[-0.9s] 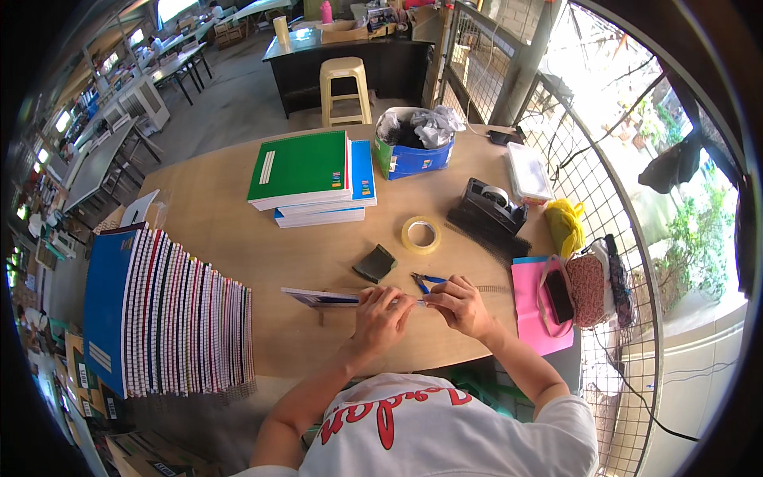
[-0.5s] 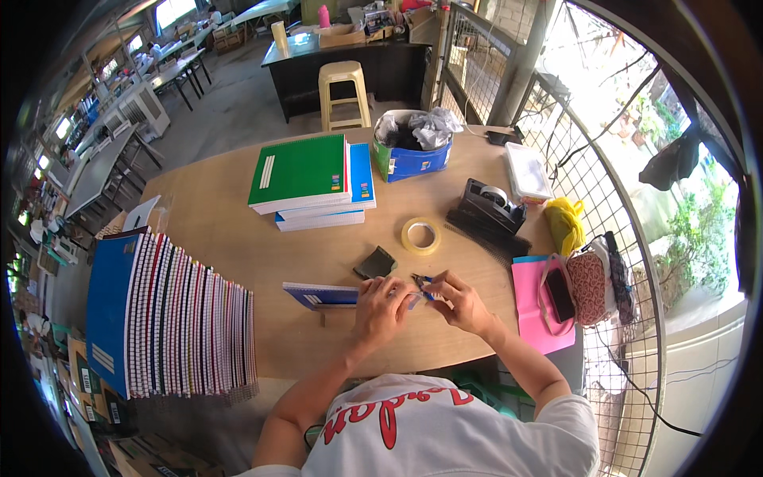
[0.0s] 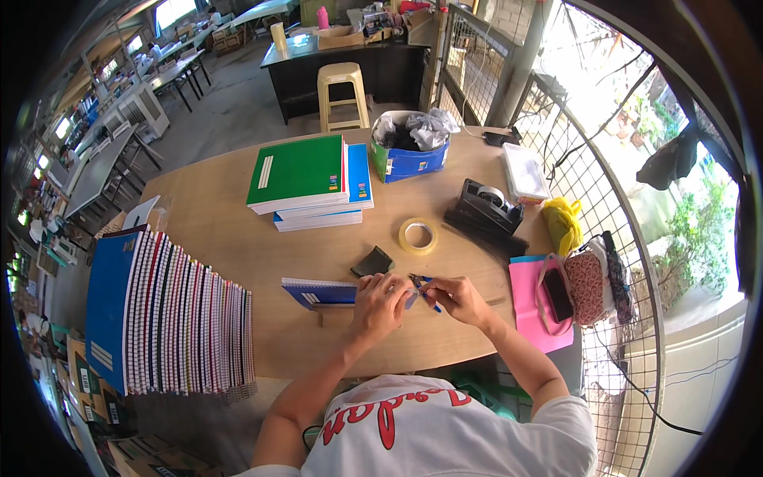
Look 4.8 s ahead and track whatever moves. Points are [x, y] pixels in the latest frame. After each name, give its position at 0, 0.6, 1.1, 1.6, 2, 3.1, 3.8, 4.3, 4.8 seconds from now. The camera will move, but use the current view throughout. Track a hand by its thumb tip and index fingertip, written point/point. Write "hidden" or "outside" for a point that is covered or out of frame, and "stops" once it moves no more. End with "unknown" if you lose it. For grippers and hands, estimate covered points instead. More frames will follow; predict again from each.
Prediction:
blue notebook: [346, 293] [346, 293] [348, 299] [344, 298] [344, 298] [349, 300] [362, 300] stops
dark green rubber pad: [373, 262] [373, 262] [373, 262] [428, 284] [414, 292] [387, 285] [368, 275] [361, 274] [340, 280]
metal spiral coil: [486, 302] [479, 302] [456, 307] [455, 300] [452, 309] [428, 306] [410, 294] [401, 300] [384, 300]
left hand: [409, 293]/[408, 288] [405, 291]/[406, 286] [424, 311]/[418, 306] [403, 305]/[393, 299] [403, 309]/[389, 286] [366, 305]/[346, 286] [336, 296]/[308, 283] [339, 296]/[311, 281] [340, 297]/[310, 273]
right hand: [430, 302]/[424, 293] [415, 297]/[416, 284] [390, 268]/[392, 243] [423, 276]/[413, 275] [420, 292]/[415, 285] [387, 286]/[385, 287] [372, 280]/[368, 275] [359, 266]/[354, 276] [341, 274]/[340, 276]

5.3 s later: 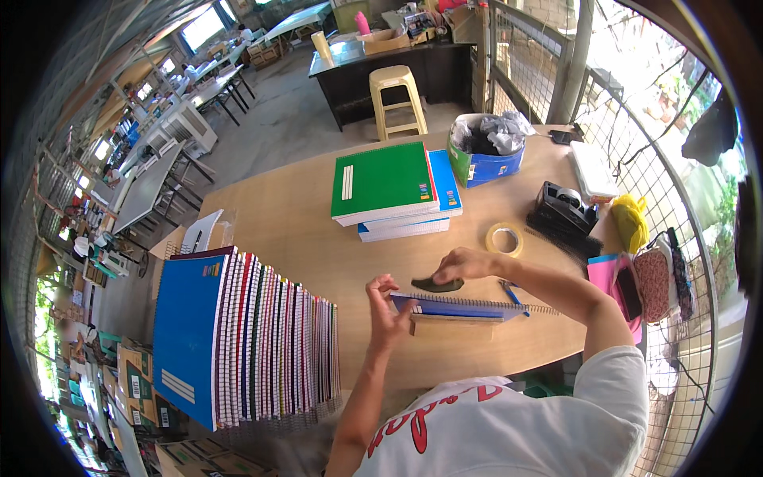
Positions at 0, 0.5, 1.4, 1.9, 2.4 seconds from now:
blue-handled pliers: [510, 291] [510, 291] [558, 236] [403, 260] [419, 261]
metal spiral coil: [478, 303] [472, 303] [471, 292] [471, 297] [463, 292]
left hand: [425, 301]/[398, 282] [404, 301]/[386, 286] [403, 290]/[402, 286] [401, 298]/[397, 292] [402, 297]/[399, 293]
right hand: [440, 279]/[441, 283] [423, 268]/[420, 281] [552, 247]/[554, 226] [415, 287]/[405, 285] [425, 287]/[420, 268]

